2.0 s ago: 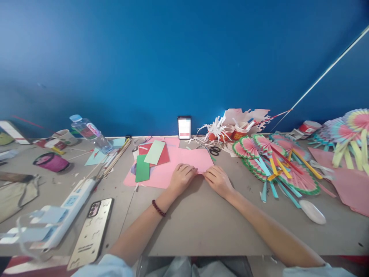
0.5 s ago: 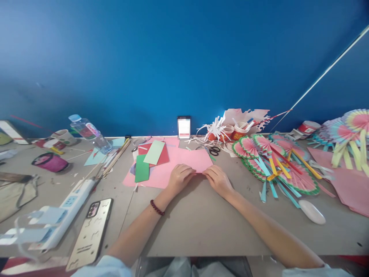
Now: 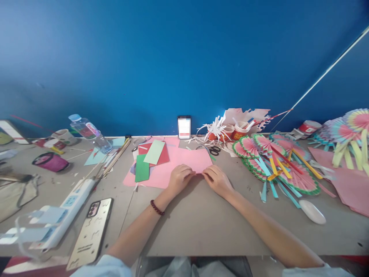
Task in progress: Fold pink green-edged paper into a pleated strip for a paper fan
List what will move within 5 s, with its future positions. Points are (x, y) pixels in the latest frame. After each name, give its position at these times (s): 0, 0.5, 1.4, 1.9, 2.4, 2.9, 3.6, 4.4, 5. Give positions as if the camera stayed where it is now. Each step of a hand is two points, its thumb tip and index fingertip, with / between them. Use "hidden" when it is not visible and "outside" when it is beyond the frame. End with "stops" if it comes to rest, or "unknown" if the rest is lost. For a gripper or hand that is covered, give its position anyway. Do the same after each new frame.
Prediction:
pink paper with green edges: (195, 162) (196, 161) (195, 161) (195, 160) (195, 160) (208, 158) (204, 155) (195, 157) (192, 160)
left hand: (195, 173)/(195, 175) (198, 176)/(198, 171) (198, 174)/(195, 178) (195, 171)/(194, 174) (190, 168)/(192, 171) (202, 183)/(202, 176) (196, 174)/(198, 169) (189, 172)/(192, 170) (192, 173)/(195, 174)
right hand: (205, 174)/(202, 175) (203, 174)/(201, 176) (202, 174)/(201, 177) (203, 172)/(202, 174) (205, 172)/(202, 174) (216, 164)/(215, 164) (206, 168)/(206, 165) (208, 170)/(205, 170) (207, 171)/(204, 174)

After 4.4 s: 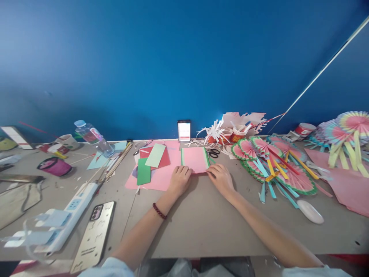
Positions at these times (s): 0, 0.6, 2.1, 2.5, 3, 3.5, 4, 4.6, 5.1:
right hand: (208, 172)/(205, 172) (207, 174)/(205, 177) (207, 171)/(206, 173) (207, 172)/(206, 174) (207, 173)/(207, 175) (208, 173)/(204, 173) (209, 181)/(203, 178) (210, 184)/(201, 178) (205, 180)/(203, 179)

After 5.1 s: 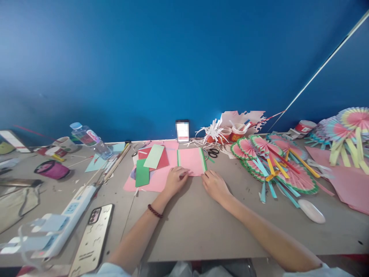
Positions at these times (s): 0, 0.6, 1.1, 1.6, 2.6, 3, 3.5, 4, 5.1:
left hand: (187, 174)/(191, 172) (193, 178)/(196, 179) (191, 178)/(194, 180) (191, 179)/(194, 180) (192, 180)/(193, 182) (191, 180)/(193, 180) (194, 180)/(193, 180) (189, 179)/(190, 180) (186, 179)/(190, 180)
right hand: (205, 180)/(202, 180) (203, 177)/(204, 178) (203, 177)/(205, 178) (203, 177)/(205, 178) (203, 177)/(205, 178) (202, 178)/(200, 176) (202, 188)/(194, 184) stops

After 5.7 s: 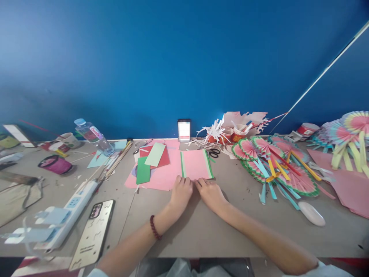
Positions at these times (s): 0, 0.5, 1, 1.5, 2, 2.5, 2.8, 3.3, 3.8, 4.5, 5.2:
left hand: (189, 184)/(191, 184) (194, 196)/(194, 181) (194, 196)/(195, 181) (194, 194)/(194, 180) (194, 187)/(195, 184) (195, 187)/(198, 178) (196, 187)/(199, 182) (198, 188)/(202, 178) (202, 190)/(203, 176) (203, 191)/(204, 177) (203, 191)/(205, 179)
right hand: (202, 188)/(196, 182) (203, 188)/(196, 181) (203, 188)/(197, 180) (203, 187)/(197, 182) (209, 176)/(202, 173) (211, 174)/(212, 178) (210, 175)/(212, 178) (210, 174)/(212, 178) (210, 175)/(212, 177) (211, 175)/(212, 175) (214, 188)/(202, 180)

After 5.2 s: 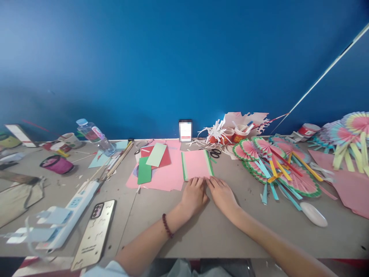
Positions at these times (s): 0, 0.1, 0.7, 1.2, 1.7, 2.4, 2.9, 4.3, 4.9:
pink paper with green edges: (197, 165) (196, 165) (196, 164) (197, 165) (198, 164) (195, 165) (189, 158) (195, 165) (195, 166)
left hand: (204, 191)/(206, 179) (204, 191)/(206, 179) (202, 189)/(204, 182) (196, 181)/(199, 181) (200, 180)/(202, 180) (202, 178)/(201, 179) (189, 170)/(188, 171) (197, 177)/(199, 180) (197, 178)/(198, 179)
right hand: (214, 189)/(202, 180) (214, 189)/(203, 180) (216, 188)/(206, 181) (212, 181)/(207, 180) (210, 179)/(207, 180) (207, 185)/(199, 178) (205, 190)/(198, 177) (211, 176)/(209, 178) (210, 175)/(211, 177)

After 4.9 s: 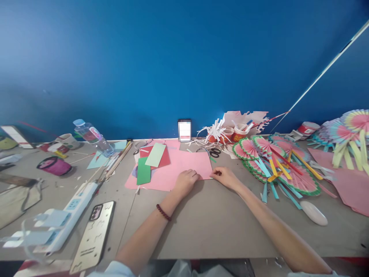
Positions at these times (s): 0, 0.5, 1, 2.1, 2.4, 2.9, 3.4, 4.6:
left hand: (197, 177)/(199, 179) (198, 179)/(198, 180) (199, 179)/(199, 179) (198, 180)/(199, 183) (203, 190)/(202, 182) (206, 192)/(206, 181) (194, 176)/(196, 176) (192, 177)/(194, 176)
right hand: (210, 175)/(211, 177) (210, 176)/(211, 177) (210, 176)/(211, 177) (211, 176)/(213, 179) (211, 176)/(211, 177) (211, 180)/(207, 181) (211, 185)/(207, 185) (211, 187)/(205, 180)

